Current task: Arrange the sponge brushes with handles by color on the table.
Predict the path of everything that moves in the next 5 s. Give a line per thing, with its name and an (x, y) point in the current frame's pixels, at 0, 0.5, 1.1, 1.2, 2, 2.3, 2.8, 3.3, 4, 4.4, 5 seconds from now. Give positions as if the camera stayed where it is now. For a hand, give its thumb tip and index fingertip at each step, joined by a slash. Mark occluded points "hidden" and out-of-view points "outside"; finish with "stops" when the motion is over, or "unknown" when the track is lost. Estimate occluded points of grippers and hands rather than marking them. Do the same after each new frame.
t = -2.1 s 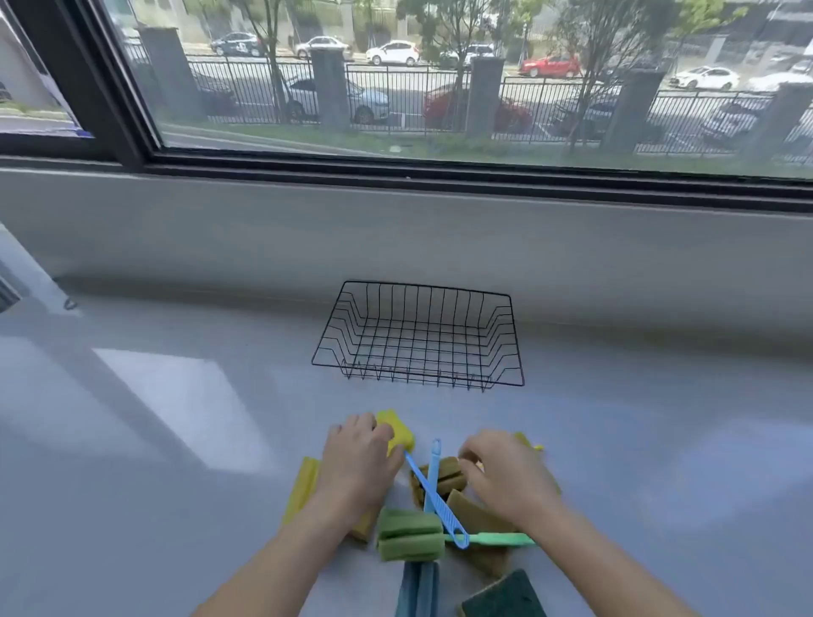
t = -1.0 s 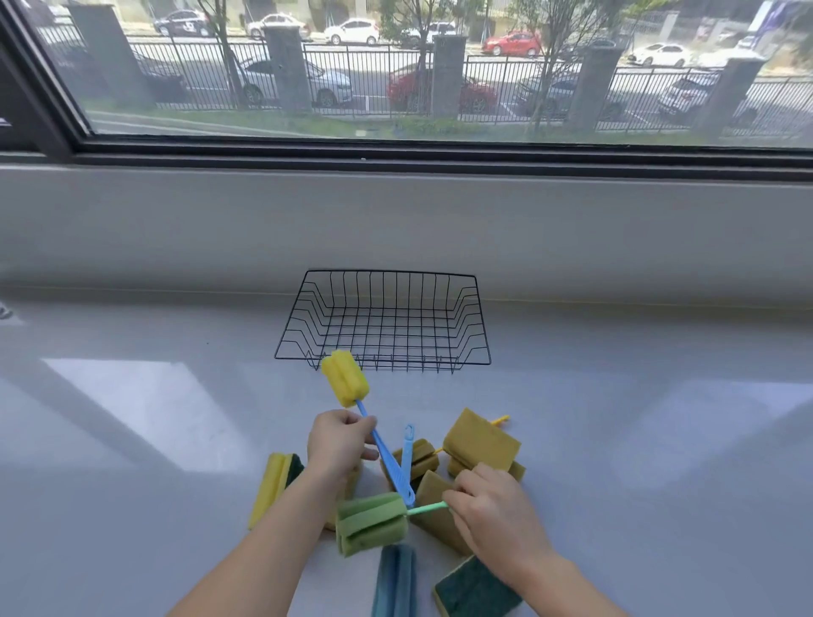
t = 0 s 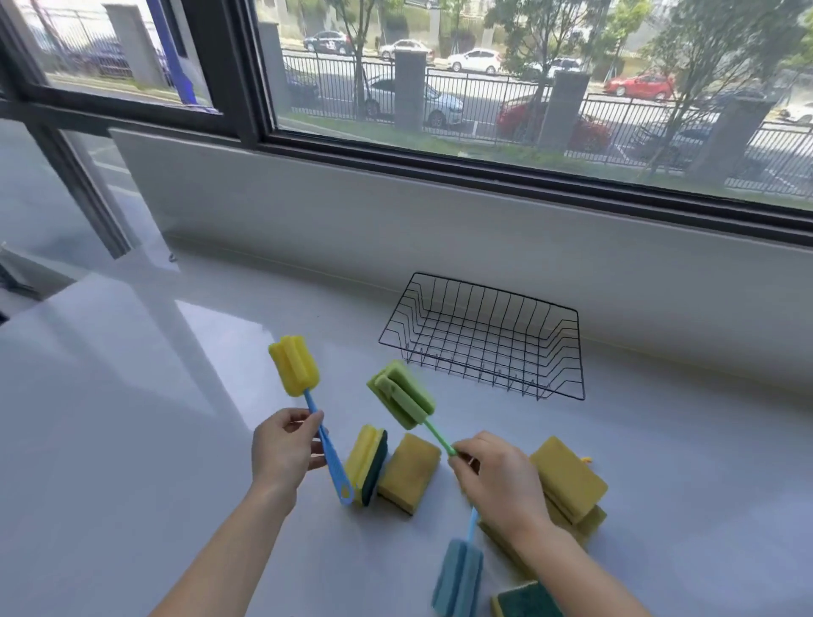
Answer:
yellow sponge brush with blue handle: (309, 399) (192, 471) (195, 473) (194, 474) (199, 468) stops
green sponge brush with green handle: (427, 424) (267, 454) (248, 459) (243, 463) stops
blue sponge brush with light blue handle: (469, 543) (469, 543) (469, 543) (469, 543) (469, 543) (469, 543) (469, 543) (472, 539) (471, 535) (456, 480) (418, 418)
brown sponge brush with orange handle: (503, 471) (503, 471) (503, 471) (503, 471) (503, 471) (503, 471) (503, 471) (503, 471) (517, 440) (518, 404) (444, 353)
left hand: (319, 415)/(318, 422) (195, 489)/(196, 498) (188, 490)/(189, 495) (192, 487)/(190, 493) (199, 482)/(199, 469) (282, 456)/(282, 442) (445, 456)/(444, 449) (482, 498)/(478, 502) (481, 502)/(476, 506) (454, 449)/(458, 438) (402, 409)/(407, 405)
right hand: (452, 455)/(448, 453) (272, 499)/(281, 508) (235, 498)/(247, 501) (232, 500)/(244, 500) (260, 485)/(263, 477) (312, 459)/(312, 452) (481, 441)/(476, 435) (600, 437)/(578, 431) (573, 441)/(569, 441) (583, 418)/(579, 417) (505, 388)/(504, 391)

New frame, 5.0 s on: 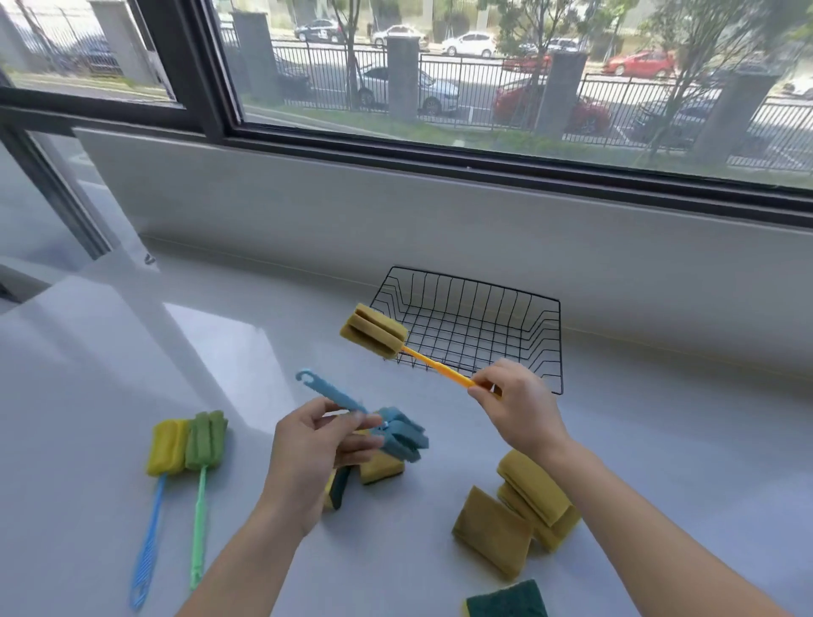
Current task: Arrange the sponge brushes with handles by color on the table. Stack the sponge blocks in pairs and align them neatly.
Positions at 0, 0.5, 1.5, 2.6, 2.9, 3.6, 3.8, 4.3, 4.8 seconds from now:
blue sponge brush with light blue handle: (375, 421) (297, 415) (111, 500) (129, 472) stops
brown sponge brush with orange handle: (408, 351) (341, 358) (252, 452) (242, 456) stops
brownish sponge block with green pad: (492, 532) (492, 532) (492, 532) (492, 532) (492, 532) (492, 532) (492, 532) (477, 518) (462, 511)
green-topped yellow sponge block: (506, 602) (506, 602) (506, 602) (506, 602) (506, 602) (506, 602) (506, 602) (507, 616) (496, 566)
left hand: (357, 413)/(363, 408) (293, 443)/(296, 439) (106, 533)/(101, 519) (128, 512)/(128, 489) (200, 496)/(203, 471) (404, 502)/(410, 472) (458, 526)/(475, 483) (461, 532)/(470, 495) (441, 482)/(442, 506)
right hand: (472, 386)/(472, 389) (394, 407)/(395, 412) (245, 529)/(257, 533) (240, 513)/(241, 504) (246, 496)/(253, 482) (477, 528)/(477, 515) (529, 615)/(503, 565) outside/(502, 565) (489, 586)/(510, 513)

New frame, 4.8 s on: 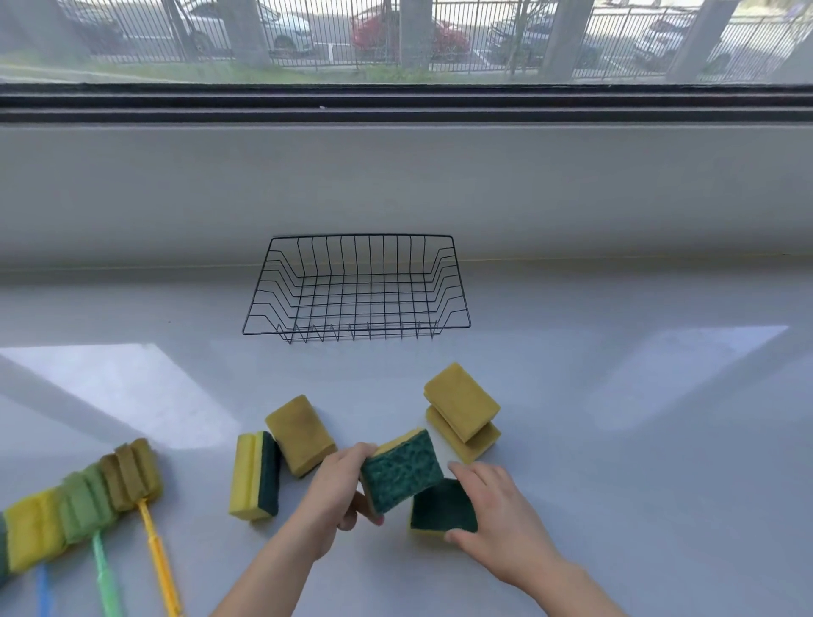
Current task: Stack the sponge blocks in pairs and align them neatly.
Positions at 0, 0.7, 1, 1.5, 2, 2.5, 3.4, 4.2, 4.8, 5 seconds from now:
brownish sponge block with green pad: (401, 469) (446, 502) (438, 502) (508, 496) (557, 412) (546, 400) (555, 411) stops
green-topped yellow sponge block: (442, 509) (435, 534) (433, 536) (490, 519) (537, 429) (527, 417) (535, 433) stops
mustard sponge block with green pad: (461, 401) (461, 401) (461, 401) (461, 401) (461, 401) (461, 401) (440, 411) (452, 437) (439, 470) (438, 469)
mustard sponge block with green pad: (464, 439) (464, 439) (464, 439) (464, 439) (464, 439) (464, 439) (425, 450) (430, 424) (438, 426) (436, 426)
left hand: (374, 452)/(382, 472) (399, 476)/(403, 491) (404, 483)/(416, 501) (406, 454)/(398, 427) (415, 464)/(397, 424) (415, 463)/(398, 426) (419, 440)/(411, 420) (452, 399)/(416, 391) (414, 421)/(401, 417) (428, 424)/(416, 419)
right hand: (440, 528)/(446, 455) (448, 543)/(447, 460) (440, 538)/(437, 464) (511, 534)/(515, 463) (544, 444)/(575, 406) (524, 418)/(579, 378) (432, 436)/(438, 402) (454, 437)/(453, 427) stops

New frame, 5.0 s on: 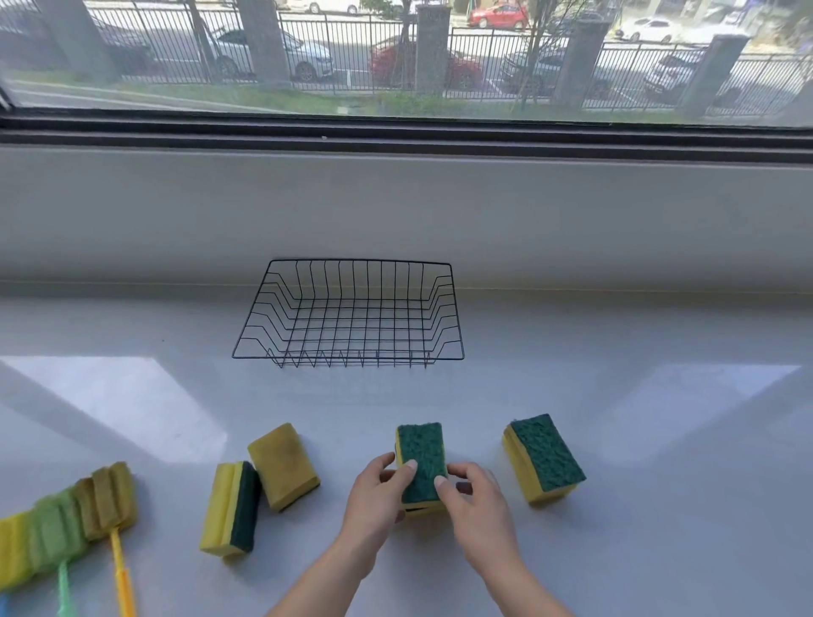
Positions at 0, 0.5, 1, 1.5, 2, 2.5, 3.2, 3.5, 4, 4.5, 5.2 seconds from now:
yellow sponge block with dark green pad: (230, 508) (230, 508) (230, 508) (230, 508) (230, 508) (230, 508) (222, 518) (218, 520) (219, 529) (228, 552) (216, 558)
brownish sponge block with green pad: (283, 466) (283, 466) (283, 466) (283, 466) (283, 466) (283, 466) (273, 462) (279, 447) (235, 483) (215, 504) (214, 507)
brownish sponge block with green pad: (546, 454) (530, 438) (503, 459) (477, 464) (496, 458) (497, 451) stops
green-topped yellow sponge block: (525, 477) (522, 473) (498, 500) (473, 507) (496, 502) stops
mustard sponge block with green pad: (423, 509) (429, 511) (430, 508) (425, 506) (450, 507) (439, 493) stops
mustard sponge block with green pad: (422, 463) (428, 464) (429, 462) (428, 460) (449, 461) stops
left hand: (413, 461)/(402, 454) (421, 463)/(410, 452) (423, 460)/(408, 450) (420, 448)/(406, 435) (422, 452)/(414, 442) (346, 472)/(343, 442) (224, 522)/(188, 490) (223, 522)/(190, 492) (204, 539)/(195, 495) (200, 547)/(198, 500) (200, 504)/(200, 497)
right hand: (438, 478)/(441, 470) (532, 443)/(534, 425) (507, 454)/(516, 454) (479, 458)/(502, 447) (501, 447)/(518, 440) (461, 442)/(464, 414) (257, 516)/(275, 458) (280, 446)/(285, 441) (246, 482)/(228, 470) (244, 498)/(226, 485) (224, 520)/(209, 500)

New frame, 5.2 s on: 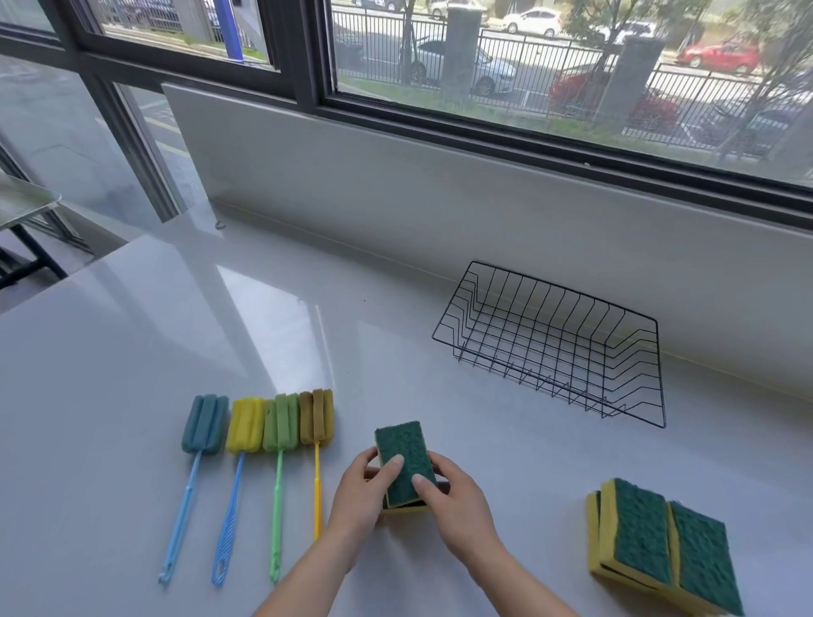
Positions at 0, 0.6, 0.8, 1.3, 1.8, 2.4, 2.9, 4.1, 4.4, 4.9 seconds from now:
yellow sponge block with dark green pad: (401, 509) (452, 519) (487, 529) (555, 545) (575, 552) (587, 558) (586, 562) (584, 557) (583, 557) (565, 539)
brownish sponge block with green pad: (405, 463) (456, 473) (492, 483) (558, 499) (574, 505) (586, 511) (586, 515) (583, 513) (582, 512) (561, 494)
mustard sponge block with green pad: (594, 545) (594, 545) (594, 545) (605, 574) (593, 569) (597, 570) (590, 570) (583, 565) (583, 565) (574, 555)
mustard sponge block with green pad: (639, 530) (639, 530) (639, 530) (635, 527) (629, 524) (629, 527) (620, 527) (611, 527) (609, 527) (593, 525)
left hand: (402, 456)/(395, 449) (461, 485)/(439, 453) (498, 497)/(472, 459) (566, 509)/(538, 478) (582, 520)/(569, 493) (595, 561)/(602, 449) (583, 551)/(612, 469) (574, 543)/(608, 465) (571, 546)/(606, 460) (558, 533)/(573, 444)
right hand: (418, 480)/(410, 457) (469, 491)/(475, 472) (523, 492)/(533, 461) (648, 549)/(646, 515) (628, 549)/(619, 511) (630, 548)/(631, 488) (644, 558)/(623, 494) (606, 555)/(611, 456) (607, 561)/(612, 456) (614, 547)/(599, 484)

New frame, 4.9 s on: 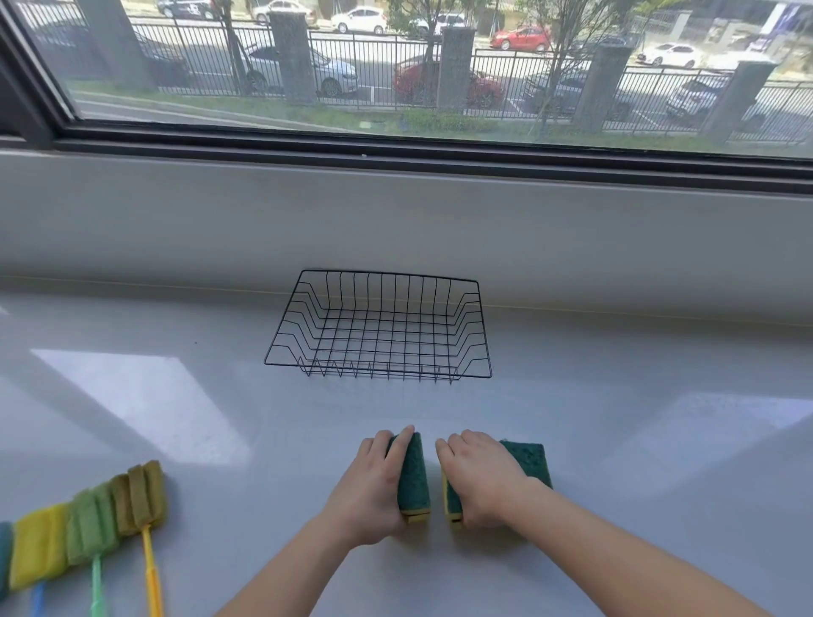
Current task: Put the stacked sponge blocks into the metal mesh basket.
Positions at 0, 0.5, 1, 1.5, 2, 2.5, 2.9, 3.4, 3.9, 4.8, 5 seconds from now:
yellow sponge block with dark green pad: (417, 518) (396, 510) (363, 454) (344, 338) (344, 328) (337, 328) (334, 324) (331, 325) (333, 324) (330, 320) hidden
brownish sponge block with green pad: (412, 475) (390, 466) (354, 413) (337, 301) (346, 297) (334, 295) (329, 292) (325, 291) (326, 290) (325, 282) (325, 282)
mustard sponge block with green pad: (453, 519) (443, 518) (414, 447) (388, 351) (379, 325) (361, 324) (366, 326) (357, 328) stops
mustard sponge block with green pad: (452, 489) (440, 486) (416, 413) (390, 320) (383, 301) (364, 300) (365, 298) stops
left hand: (411, 514)/(410, 424) (394, 504)/(389, 414) (351, 450)/(350, 361) (338, 335)/(333, 267) (341, 324)/(353, 274) (338, 331)/(334, 272) (324, 307)/(321, 278) (323, 314)/(321, 285) (330, 310)/(323, 284) (336, 313)/(331, 283) (344, 323)/(339, 290)
right hand: (467, 502)/(447, 450) (452, 505)/(441, 459) (421, 444)/(408, 373) (387, 347)/(386, 291) (379, 325)/(380, 279) (361, 324)/(361, 276) (375, 295)/(399, 291) (366, 299)/(379, 308) (364, 297)/(378, 304) (384, 309)/(398, 301) (392, 319)/(409, 310)

